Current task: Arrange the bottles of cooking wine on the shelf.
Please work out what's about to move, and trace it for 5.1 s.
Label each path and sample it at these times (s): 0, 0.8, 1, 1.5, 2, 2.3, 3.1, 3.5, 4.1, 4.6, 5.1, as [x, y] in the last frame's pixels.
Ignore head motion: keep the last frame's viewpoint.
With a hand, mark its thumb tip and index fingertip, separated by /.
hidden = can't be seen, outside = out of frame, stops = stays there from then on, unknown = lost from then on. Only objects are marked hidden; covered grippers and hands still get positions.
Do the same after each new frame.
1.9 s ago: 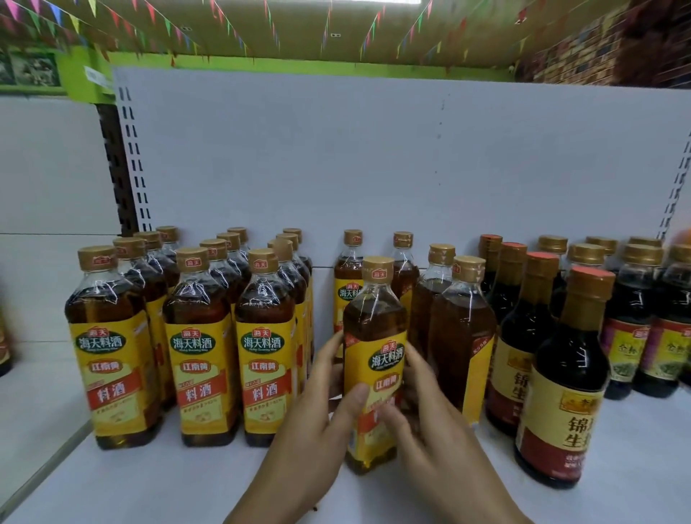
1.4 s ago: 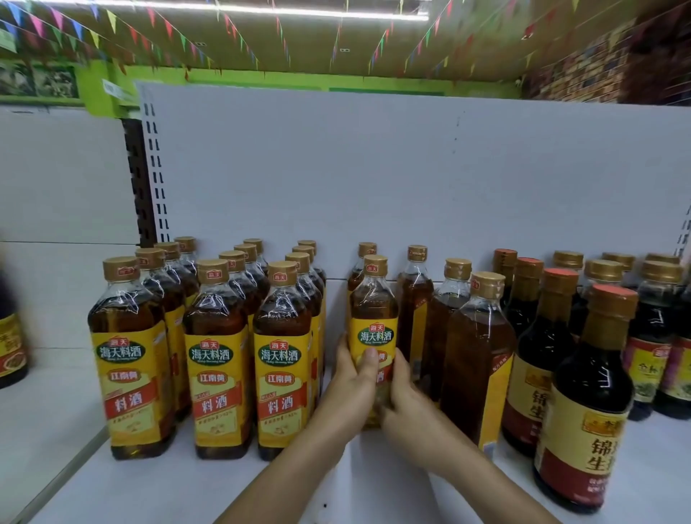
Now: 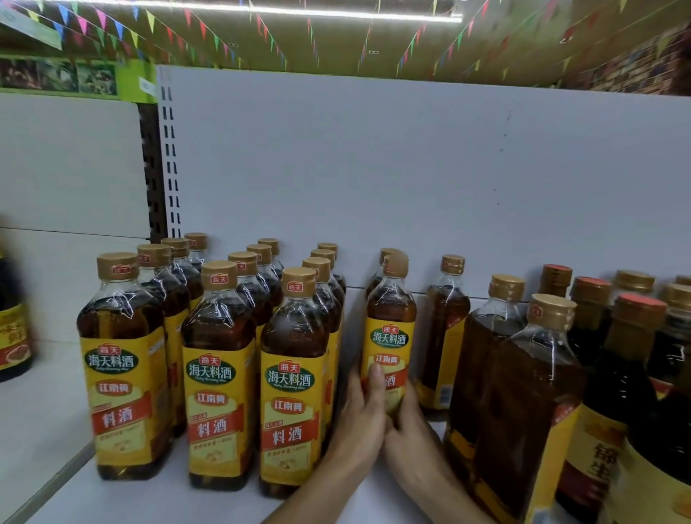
yellow-label cooking wine bottle: [527, 421] [527, 421] [527, 421] [527, 421] [527, 421] [527, 421] [531, 424] [499, 412] [411, 387] [394, 366] [390, 364]
left hand: [378, 355]/[366, 349] [377, 362]/[364, 350] [376, 365]/[363, 351] [380, 369]/[361, 355] [381, 371]/[351, 355] [391, 363]/[357, 344] [545, 491]/[483, 407] [534, 478]/[467, 398] [413, 422]/[383, 362] [405, 383]/[368, 348] [391, 390]/[375, 359]
right hand: [375, 398]/[389, 361] [380, 400]/[385, 363] [379, 402]/[387, 363] [372, 400]/[383, 371] [364, 408]/[377, 381] [364, 429]/[380, 375] outside/[559, 488] [524, 516]/[517, 503] [408, 447]/[416, 405] [388, 418]/[392, 377] [383, 414]/[391, 370]

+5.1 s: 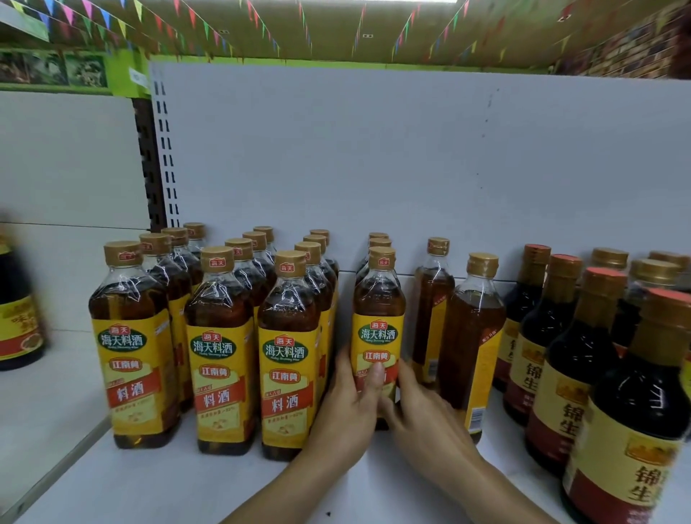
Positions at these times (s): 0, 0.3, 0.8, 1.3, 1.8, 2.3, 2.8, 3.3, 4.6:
yellow-label cooking wine bottle: [471, 346] [471, 346] [471, 346] [474, 349] [461, 358] [406, 375] [384, 367] [381, 362] [377, 363]
left hand: [379, 362]/[364, 335] [380, 364]/[363, 332] [406, 396]/[371, 343] [486, 397]/[444, 340] [475, 402]/[436, 349] [423, 418]/[384, 360] [381, 398]/[348, 345] [383, 394]/[357, 346] [455, 448]/[436, 396]
right hand: [372, 385]/[380, 345] [373, 386]/[379, 347] [411, 405]/[409, 374] [474, 406]/[491, 359] [441, 418]/[443, 373] [386, 450]/[407, 396] [367, 432]/[382, 374] [367, 427]/[380, 374] [450, 416]/[436, 377]

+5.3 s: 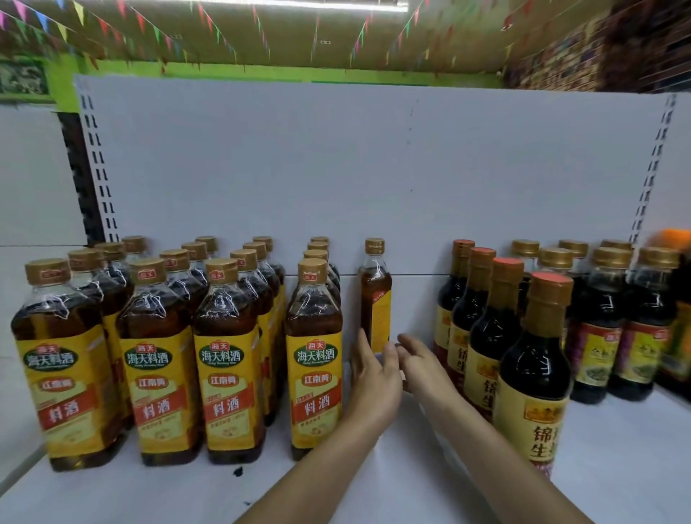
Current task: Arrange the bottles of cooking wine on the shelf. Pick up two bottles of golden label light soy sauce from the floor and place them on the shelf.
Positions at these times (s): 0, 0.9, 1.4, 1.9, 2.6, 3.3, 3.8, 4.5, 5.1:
yellow-label cooking wine bottle: [375, 308] [376, 313] [387, 336] [386, 366] [329, 387] [313, 381] [315, 378] [312, 383] [309, 386]
left hand: [388, 337]/[360, 321] [388, 345]/[358, 328] [403, 383]/[371, 346] [391, 430]/[366, 380] [337, 448]/[301, 396] [311, 444]/[286, 381] [310, 437]/[286, 381] [305, 440]/[287, 381] [323, 469]/[321, 473]
right hand: [395, 349]/[398, 332] [373, 364]/[380, 333] [385, 389]/[390, 352] [400, 407]/[394, 367] [325, 449]/[340, 406] [307, 448]/[329, 389] [310, 450]/[321, 416] [310, 459]/[317, 433] [340, 493]/[355, 432]

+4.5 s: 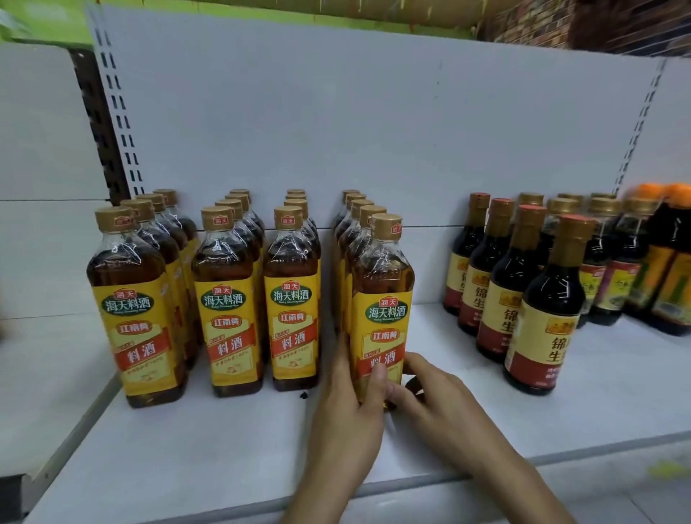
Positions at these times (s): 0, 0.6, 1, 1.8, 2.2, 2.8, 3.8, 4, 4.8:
left hand: [380, 358]/[348, 316] [408, 374]/[407, 377] [580, 430]/[596, 409] outside outside outside outside outside outside
right hand: [380, 375]/[378, 357] [416, 394]/[415, 352] [578, 436]/[556, 396] outside outside outside outside outside outside

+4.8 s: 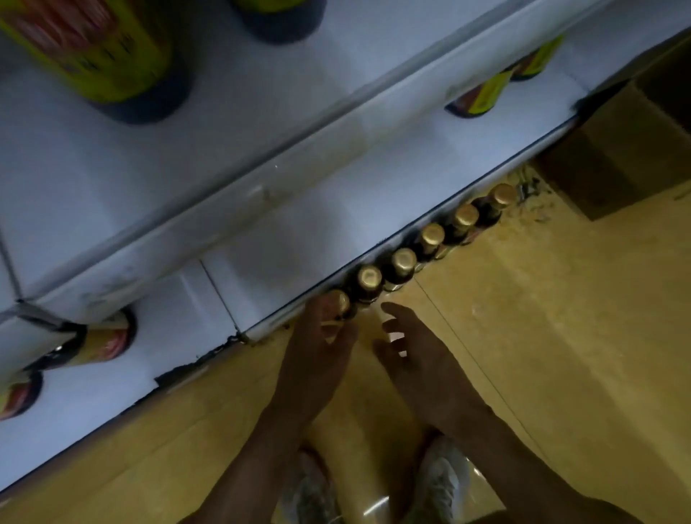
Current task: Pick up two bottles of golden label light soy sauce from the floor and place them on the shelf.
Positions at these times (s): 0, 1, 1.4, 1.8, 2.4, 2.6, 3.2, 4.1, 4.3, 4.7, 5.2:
golden label light soy sauce bottle: [337, 313] [338, 310] [332, 316] [324, 334] [323, 349] [326, 346] [346, 439] hidden hidden hidden hidden
golden label light soy sauce bottle: [367, 287] [364, 289] [365, 295] [361, 308] [374, 335] [379, 332] [407, 417] hidden hidden hidden hidden
left hand: [356, 320]/[350, 294] [350, 317]/[345, 295] [347, 299]/[341, 284] [330, 271]/[339, 282] [340, 266]/[354, 287] [344, 262]/[356, 285] [360, 327]/[375, 353] unknown
right hand: [377, 340]/[380, 301] [366, 295]/[363, 269] [362, 293]/[363, 272] [359, 279]/[359, 268] [368, 257]/[352, 289] [362, 250]/[352, 289] [398, 305]/[373, 335] unknown

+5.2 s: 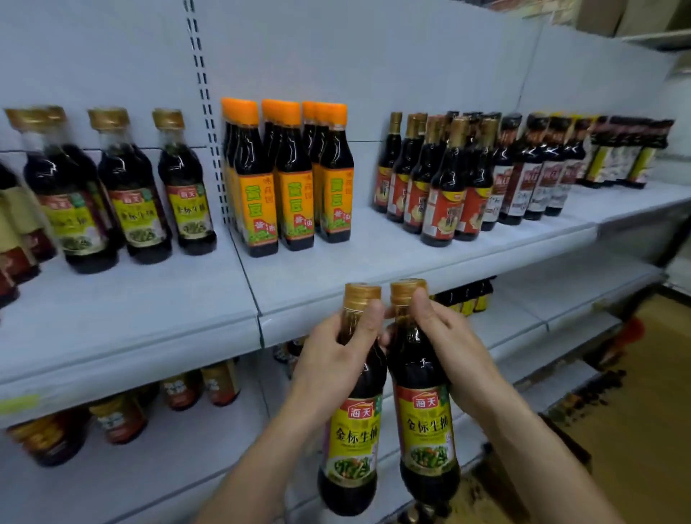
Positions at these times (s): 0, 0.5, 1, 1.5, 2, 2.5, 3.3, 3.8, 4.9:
golden label light soy sauce bottle: [355, 402] [297, 364] [171, 321] [10, 232] [10, 232] [19, 228] [46, 237] [56, 235] [55, 215]
golden label light soy sauce bottle: [420, 393] [362, 344] [243, 291] [113, 222] [92, 221] [90, 218] [129, 231] [129, 222] [135, 210]
left hand: [379, 299]/[385, 335] [307, 254]/[325, 284] [149, 185]/[179, 231] outside/[36, 143] outside/[44, 163] [60, 199]/[26, 160] [88, 278]/[44, 235] [89, 275]/[54, 236] [85, 251]/[53, 220]
right hand: [413, 291]/[384, 324] [344, 240]/[316, 272] [208, 179]/[180, 233] [65, 92]/[51, 147] [65, 119]/[60, 155] [51, 183]/[67, 169] [101, 294]/[117, 235] [104, 279]/[125, 241] [117, 261]/[143, 232]

